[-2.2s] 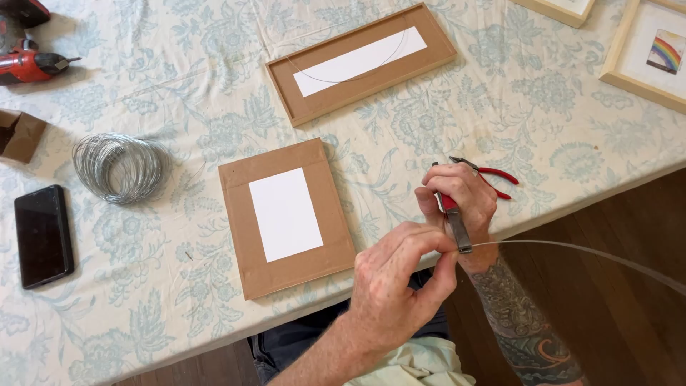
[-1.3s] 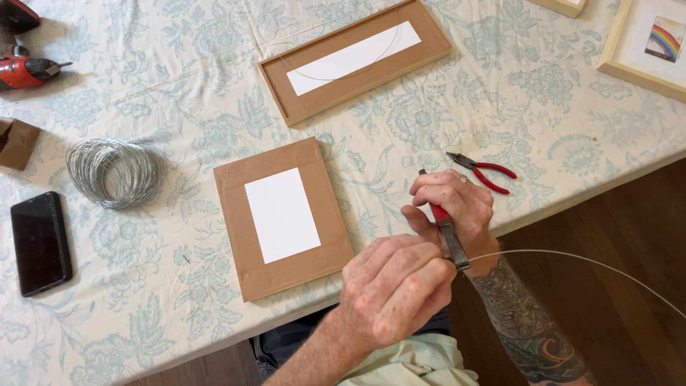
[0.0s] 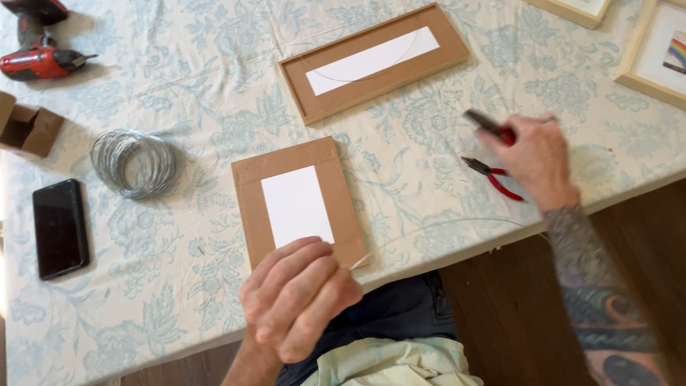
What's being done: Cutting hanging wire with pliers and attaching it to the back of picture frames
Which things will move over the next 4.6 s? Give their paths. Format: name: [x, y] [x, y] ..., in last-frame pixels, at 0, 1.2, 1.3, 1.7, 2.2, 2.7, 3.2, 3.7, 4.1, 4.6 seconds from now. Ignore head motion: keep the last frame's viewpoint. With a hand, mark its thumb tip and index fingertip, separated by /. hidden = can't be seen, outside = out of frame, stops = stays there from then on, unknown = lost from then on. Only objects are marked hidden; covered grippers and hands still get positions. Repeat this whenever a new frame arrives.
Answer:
cut length of thin wire: [456, 220] [268, 294] [277, 283] [304, 249] [306, 249] [314, 249] [318, 256] [326, 253] [322, 255] [318, 259]
left hand: [357, 279]/[345, 272] [229, 313]/[239, 305] [236, 297]/[231, 292] [234, 299]/[224, 292] [253, 297]/[240, 277] [257, 296]/[247, 271] stops
right hand: [477, 136]/[503, 143] [314, 285]/[315, 295] [330, 252]/[323, 259] [274, 259]/[279, 259] [279, 271]/[286, 266] [281, 266]/[287, 267] [350, 249]/[344, 241] [363, 241]/[366, 239] [367, 240]/[371, 239] [366, 239]/[371, 243]

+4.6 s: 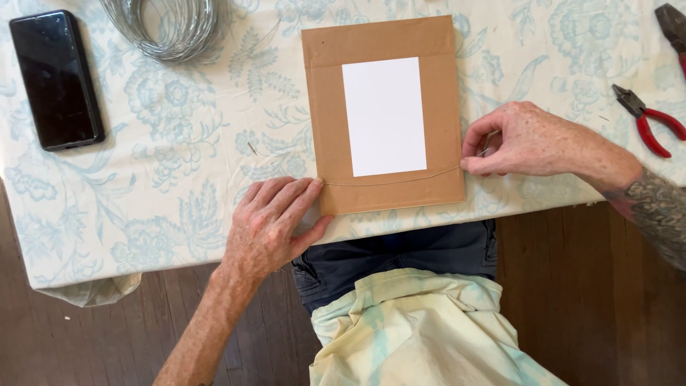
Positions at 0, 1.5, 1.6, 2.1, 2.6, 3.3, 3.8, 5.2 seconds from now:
small red-handled pliers: [646, 118] [646, 118] [646, 118] [646, 118] [646, 118] [605, 199] [578, 216] [597, 214]
cut length of thin wire: [405, 181] [420, 177] [432, 172] outside [574, 162] [628, 187] [591, 240] [609, 153]
left hand: [330, 211]/[318, 184] [336, 220]/[335, 202] [366, 242]/[364, 237] [531, 192]/[515, 133] [561, 172]/[567, 144] [631, 202]/[634, 159] [614, 244]/[620, 198] [638, 232]/[614, 229]
right hand: [469, 167]/[470, 173] [463, 157]/[488, 165] [492, 120]/[497, 125] [555, 202]/[566, 181] [643, 126]/[642, 109] [581, 204]/[554, 187] [563, 226]/[560, 203] outside/[560, 173]

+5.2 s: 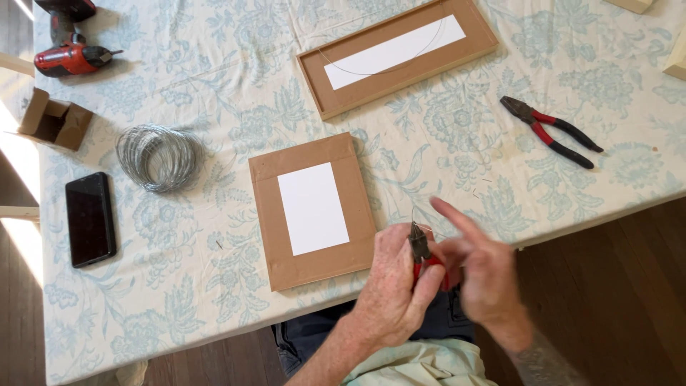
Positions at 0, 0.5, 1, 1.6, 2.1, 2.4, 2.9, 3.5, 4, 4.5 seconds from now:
small red-handled pliers: [423, 257] [415, 276] [409, 282] [411, 281] [403, 273] [403, 273] [396, 259] [375, 249] [341, 245] [360, 265]
cut length of thin wire: [414, 214] [497, 296] [446, 244] [508, 259] [484, 239] [483, 239] [480, 240] [401, 227] [428, 197] [383, 250]
left hand: [437, 266]/[440, 266] [426, 290]/[433, 300] [418, 290]/[431, 300] [420, 283]/[435, 298] [419, 278]/[410, 306] [421, 277]/[411, 298] [410, 263]/[408, 278] [389, 250]/[387, 276] [353, 244]/[359, 271] [370, 262]/[373, 283]
right hand: [476, 257]/[425, 230] [432, 245]/[422, 237] [429, 247]/[423, 240] [430, 248]/[428, 244] [426, 243]/[422, 245] [427, 244]/[422, 246] [419, 237]/[411, 232] [398, 223]/[398, 218] [488, 200]/[479, 191] [386, 239]/[380, 235]

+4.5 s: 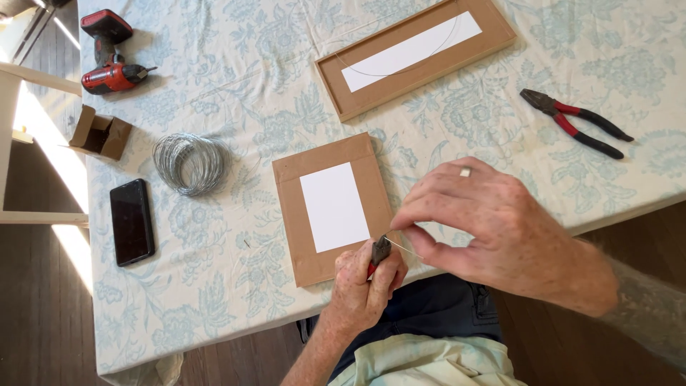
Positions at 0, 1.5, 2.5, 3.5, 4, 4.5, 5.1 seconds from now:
small red-handled pliers: [377, 258] [382, 266] [384, 264] [377, 254] [392, 244] [407, 267] [407, 267]
cut length of thin wire: [399, 242] [406, 258] [405, 256] [445, 221] [463, 221] [515, 257] [514, 254]
left hand: [388, 256]/[391, 276] [392, 264]/[396, 281] [394, 262]/[398, 273] [391, 249]/[395, 265] [400, 250]/[406, 273] [422, 268]/[418, 294] [421, 273]/[415, 301]
right hand: [401, 231]/[395, 226] [398, 238]/[399, 242] [398, 237]/[398, 237] [509, 184]/[486, 175] [411, 229]/[413, 225] [453, 201]/[433, 215] [448, 206]/[429, 203]

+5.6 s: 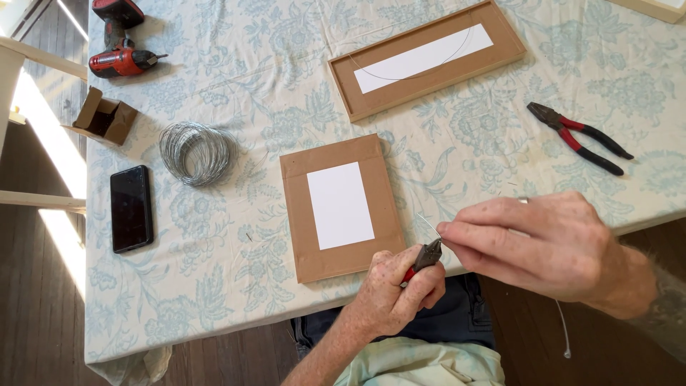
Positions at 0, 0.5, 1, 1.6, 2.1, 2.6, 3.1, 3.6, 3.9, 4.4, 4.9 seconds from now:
cut length of thin wire: [531, 263] [531, 248] [562, 275] [535, 279] [542, 290] [549, 281] [557, 277] [541, 280] [554, 285] [565, 296] [565, 286]
left hand: [432, 268]/[430, 291] [436, 266]/[429, 290] [435, 266]/[427, 276] [429, 261]/[420, 281] [439, 264]/[428, 290] [438, 264]/[427, 292] [436, 265]/[429, 290] [439, 272]/[424, 280] [438, 270]/[428, 296] [446, 273]/[434, 293] [439, 266]/[433, 295]
right hand: [449, 251]/[446, 225] [455, 242]/[453, 223] [459, 242]/[455, 233] [451, 258]/[446, 253] [458, 253]/[458, 231] [466, 258]/[464, 215] [481, 253]/[461, 225] [465, 247]/[458, 271] [461, 260]/[461, 238] [467, 243]/[458, 254] [471, 249]/[467, 221]

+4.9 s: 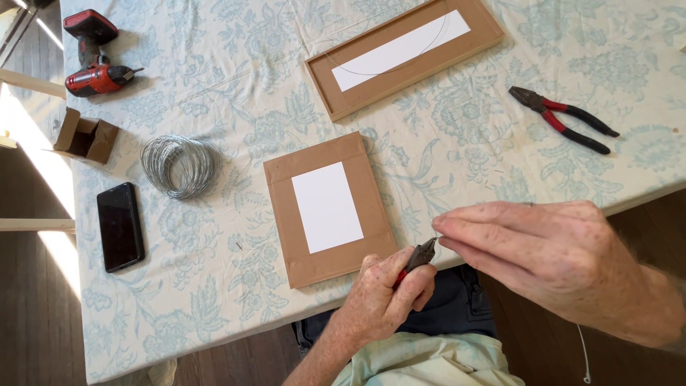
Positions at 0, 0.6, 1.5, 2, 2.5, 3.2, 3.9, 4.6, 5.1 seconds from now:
small red-handled pliers: [413, 264] [417, 261] [418, 256] [419, 259] [415, 258] [420, 260] [425, 261] [437, 239] [447, 255]
cut length of thin wire: [547, 279] [539, 278] [547, 274] [553, 274] [517, 267] [539, 278] [543, 271] [553, 235] [494, 203]
left hand: [424, 265]/[420, 295] [428, 267]/[418, 292] [427, 264]/[421, 293] [428, 264]/[423, 291] [425, 264]/[421, 294] [430, 265]/[427, 294] [435, 266]/[432, 283] [392, 244]/[446, 222] [410, 245]/[412, 250]
right hand: [450, 249]/[442, 221] [453, 247]/[447, 267] [444, 236]/[435, 237] [450, 246]/[445, 233] [440, 257]/[438, 224] [450, 255]/[450, 214] [456, 248]/[448, 252] [432, 243]/[409, 249] [437, 268]/[448, 288]

